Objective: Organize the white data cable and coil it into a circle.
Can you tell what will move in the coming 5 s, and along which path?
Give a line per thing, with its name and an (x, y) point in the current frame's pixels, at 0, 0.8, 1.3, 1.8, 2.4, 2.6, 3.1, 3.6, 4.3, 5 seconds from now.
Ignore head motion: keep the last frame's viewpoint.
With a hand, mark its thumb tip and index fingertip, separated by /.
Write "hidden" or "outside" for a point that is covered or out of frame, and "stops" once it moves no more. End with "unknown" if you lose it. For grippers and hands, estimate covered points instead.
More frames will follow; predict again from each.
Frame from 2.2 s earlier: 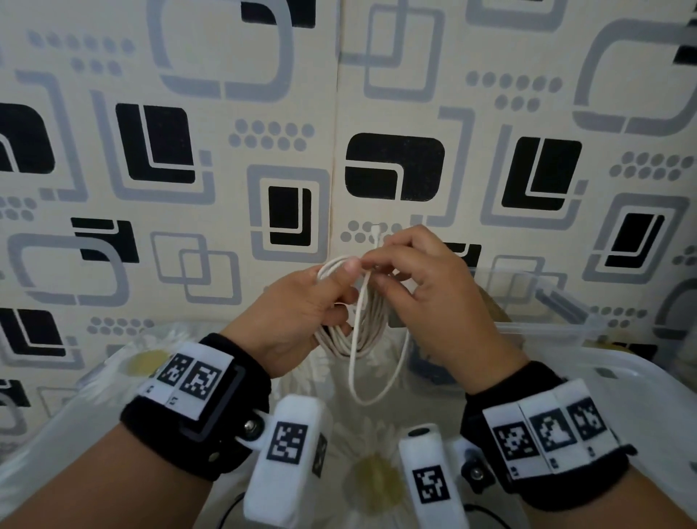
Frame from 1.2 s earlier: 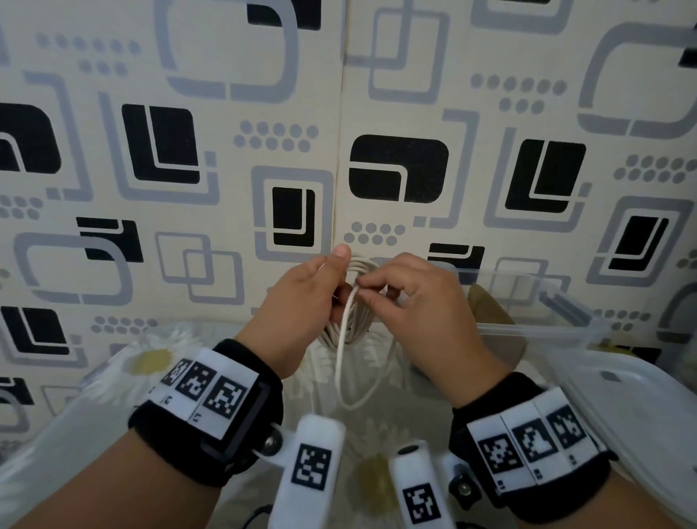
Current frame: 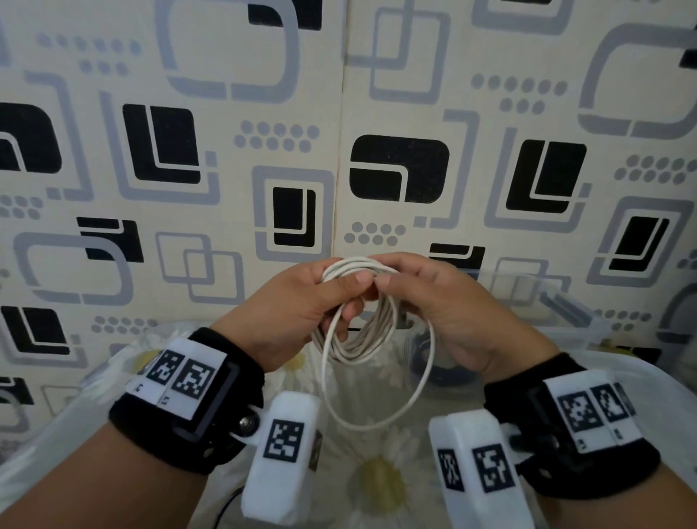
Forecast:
white data cable: (357, 312) (365, 303) (342, 278) (335, 279) (347, 284) (347, 286) (347, 280) (327, 264) (337, 277) (332, 271)
left hand: (374, 273)/(388, 280) (355, 252)/(363, 276) (329, 232)/(338, 245) (324, 214)/(325, 236) (330, 210)/(333, 230) (333, 212)/(335, 231) (336, 214)/(351, 236) (303, 204)/(315, 243) (320, 230)/(333, 256) (346, 244)/(339, 245)
right hand: (374, 280)/(355, 270) (462, 225)/(466, 202) (462, 228)/(446, 214) (399, 230)/(382, 273) (370, 292)/(356, 271) (367, 297)/(353, 284) (354, 299)/(354, 288) (391, 254)/(375, 262) (353, 295)/(350, 299) (352, 278)/(388, 263)

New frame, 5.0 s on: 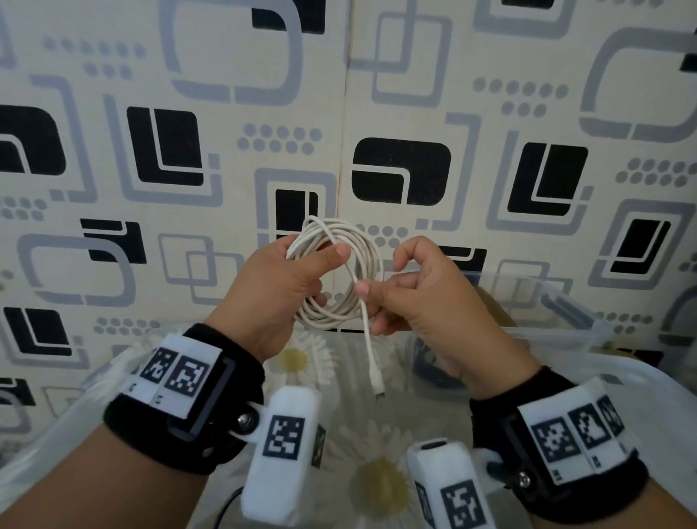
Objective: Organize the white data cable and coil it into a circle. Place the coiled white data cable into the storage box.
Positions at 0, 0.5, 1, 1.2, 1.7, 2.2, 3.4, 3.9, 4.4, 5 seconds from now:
white data cable: (335, 273) (344, 280) (363, 295) (355, 282) (357, 296) (358, 293) (385, 253) (448, 209) (480, 248) (480, 289)
left hand: (349, 247)/(343, 247) (361, 256)/(361, 257) (375, 268)/(386, 263) (355, 259)/(368, 250) (358, 246)/(376, 253) (354, 235)/(360, 250) (349, 251)/(356, 246) (411, 212)/(404, 214) (448, 247)/(440, 258) (449, 277)/(445, 275)
right hand: (356, 280)/(391, 265) (356, 290)/(352, 266) (373, 281)/(377, 275) (380, 264)/(358, 262) (390, 262)/(379, 252) (399, 250)/(376, 251) (404, 240)/(417, 237) (448, 206)/(459, 227) (473, 248)/(485, 272) (474, 296)/(466, 299)

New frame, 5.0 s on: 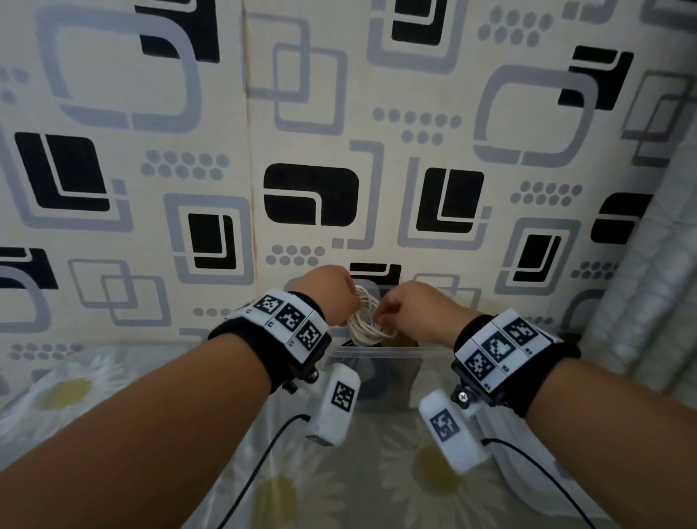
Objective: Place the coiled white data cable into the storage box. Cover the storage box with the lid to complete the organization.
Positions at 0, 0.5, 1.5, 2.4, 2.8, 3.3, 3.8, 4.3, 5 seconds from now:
white data cable: (368, 316) (362, 321) (352, 357) (344, 390) stops
clear plastic storage box: (397, 354) (397, 354) (397, 354) (392, 361) (392, 389) (411, 411) stops
white lid with grey handle: (539, 453) (539, 453) (539, 453) (539, 453) (539, 453) (539, 453) (539, 453) (558, 438) (553, 418)
left hand: (356, 298)/(355, 294) (345, 306)/(343, 310) (320, 303)/(319, 285) (314, 305)/(311, 286) (303, 315)/(300, 291) (346, 311)/(324, 288) (628, 343)/(592, 322) (616, 447)/(579, 441) outside/(559, 436)
right hand: (378, 315)/(372, 317) (364, 328)/(361, 322) (356, 347)/(345, 349) (468, 316)/(481, 339) (472, 343)/(488, 358) (481, 324)/(495, 346) (587, 369)/(580, 376) (609, 400)/(602, 404) (605, 405)/(606, 418)

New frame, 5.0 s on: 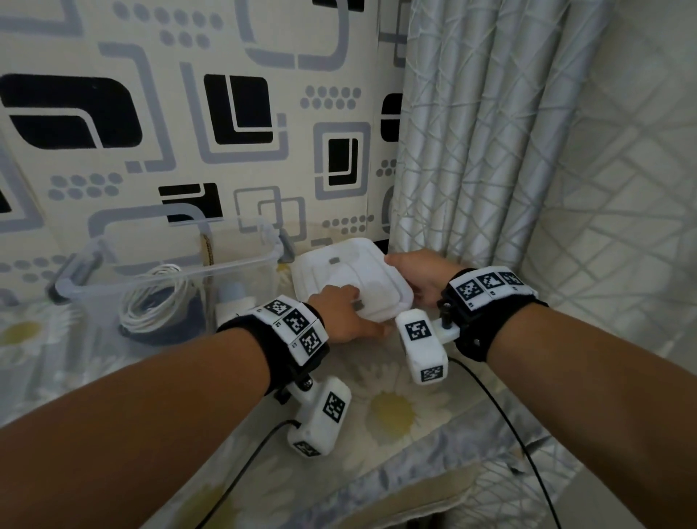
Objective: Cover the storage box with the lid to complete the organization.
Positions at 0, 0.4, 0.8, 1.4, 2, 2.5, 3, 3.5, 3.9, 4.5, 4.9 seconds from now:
white lid with grey handle: (351, 280) (343, 259) (358, 196) (264, 162) (186, 160) (176, 221) (187, 242) (189, 248) stops
left hand: (399, 332)/(358, 293) (358, 288)/(358, 251) (339, 212)/(345, 194) (211, 132)/(196, 117) (81, 128)/(63, 116) (83, 207)/(70, 221) (99, 236)/(75, 273) (105, 239)/(93, 232) (97, 241)/(97, 235) (104, 248)/(95, 230) (99, 246)/(94, 220)
right hand: (378, 258)/(390, 272) (383, 230)/(372, 251) (389, 212)/(380, 233) (342, 158)/(344, 179) (284, 150)/(290, 169) (256, 191)/(261, 205) (261, 218)/(279, 232) (258, 222)/(257, 217) (253, 223)/(252, 218) (253, 228)/(258, 219) (256, 227)/(257, 215)

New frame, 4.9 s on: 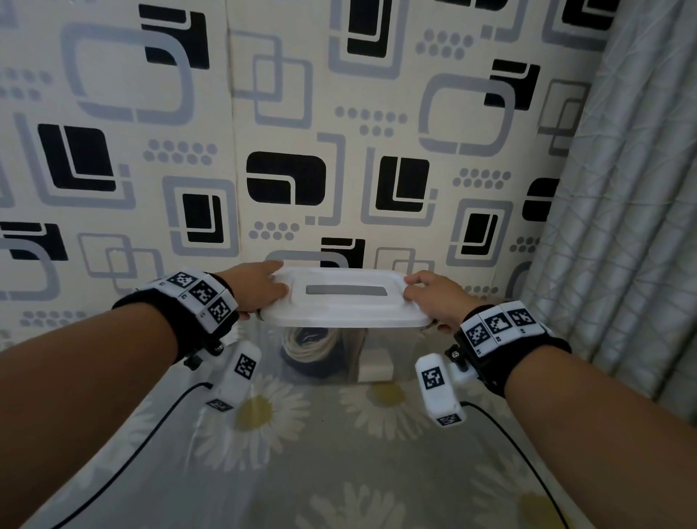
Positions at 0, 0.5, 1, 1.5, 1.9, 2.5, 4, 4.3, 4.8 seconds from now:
clear plastic storage box: (345, 344) (345, 344) (345, 344) (345, 344) (345, 344) (342, 348) (137, 327) (97, 316) (91, 315)
white lid with grey handle: (345, 294) (347, 294) (353, 294) (352, 295) (352, 294) (345, 295) (183, 268) (144, 266) (134, 274)
left hand: (287, 283)/(282, 260) (292, 277)/(282, 246) (387, 300)/(384, 290) (384, 299)/(382, 288) (373, 284)/(370, 275) (295, 289)/(253, 265) (121, 278)/(126, 288) (73, 272)/(76, 280) (70, 282)/(77, 291)
right hand: (406, 287)/(404, 275) (408, 288)/(407, 272) (405, 290)/(415, 305) (408, 290)/(419, 308) (404, 277)/(409, 289) (405, 294)/(398, 304) (248, 274)/(246, 289) (208, 264)/(213, 285) (202, 279)/(192, 290)

